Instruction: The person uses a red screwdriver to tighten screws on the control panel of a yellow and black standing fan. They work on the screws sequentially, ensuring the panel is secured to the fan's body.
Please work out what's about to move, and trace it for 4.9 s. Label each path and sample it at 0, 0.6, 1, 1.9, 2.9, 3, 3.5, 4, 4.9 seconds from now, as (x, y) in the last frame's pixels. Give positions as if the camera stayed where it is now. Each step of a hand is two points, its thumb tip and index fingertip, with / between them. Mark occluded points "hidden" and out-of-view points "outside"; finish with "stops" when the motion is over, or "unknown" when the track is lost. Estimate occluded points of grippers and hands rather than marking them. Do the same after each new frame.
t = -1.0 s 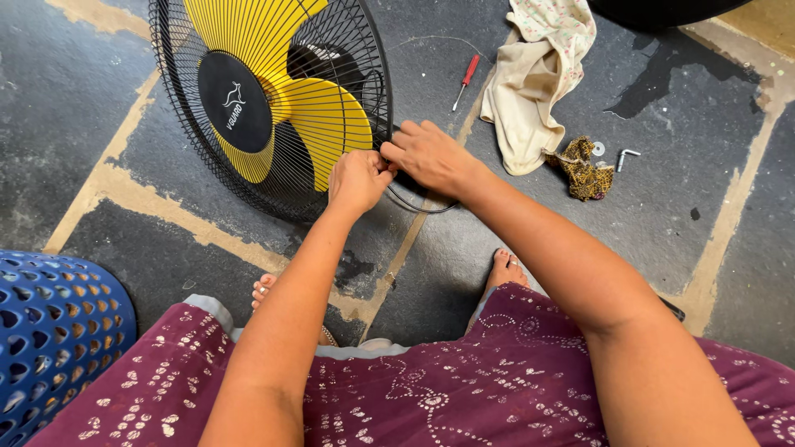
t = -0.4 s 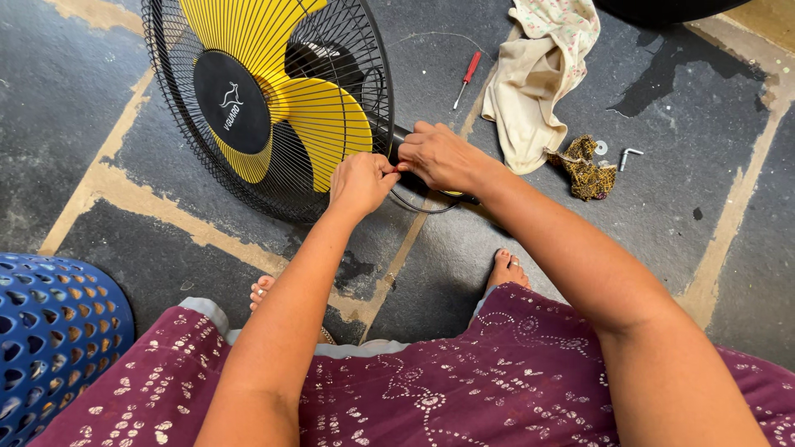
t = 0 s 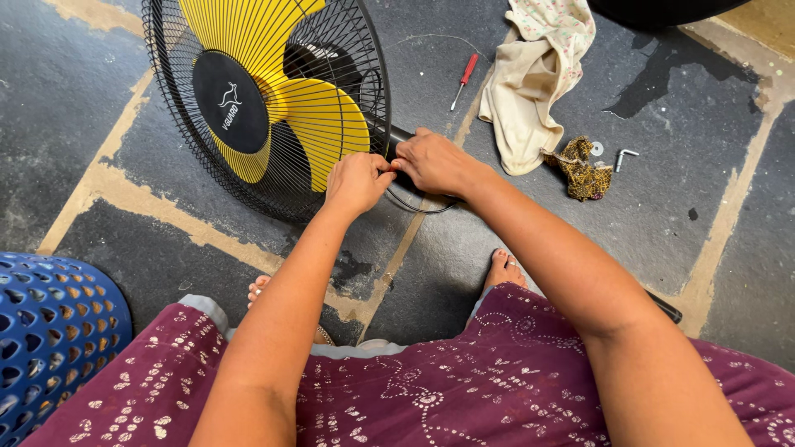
yellow and black standing fan: (284, 102) (284, 103) (287, 95) (290, 86) (282, 90) (282, 89) (287, 89) stops
left hand: (393, 176)/(389, 173) (378, 162)/(376, 158) (397, 178)/(394, 164) (403, 172)/(396, 168) (377, 148)/(381, 134) (389, 164)/(388, 157) (396, 170)/(387, 177) (400, 166)/(393, 167) (317, 143)/(309, 131)
right hand: (395, 167)/(411, 167) (394, 161)/(409, 166) (399, 157)/(412, 166) (406, 168)/(418, 159) (407, 156)/(421, 161) (404, 153)/(416, 157) (398, 155)/(413, 153) (403, 165)/(409, 154) (395, 166)/(422, 173)

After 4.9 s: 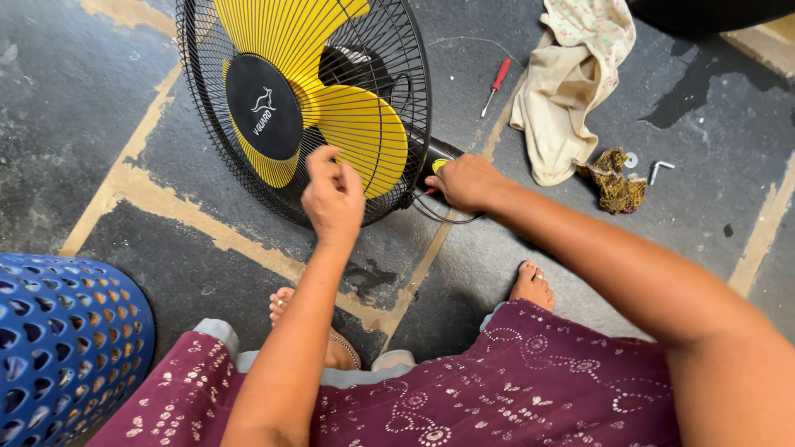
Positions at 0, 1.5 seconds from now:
left hand: (345, 162)/(337, 150) (401, 212)/(356, 167)
right hand: (422, 182)/(449, 189) (417, 177)/(429, 173)

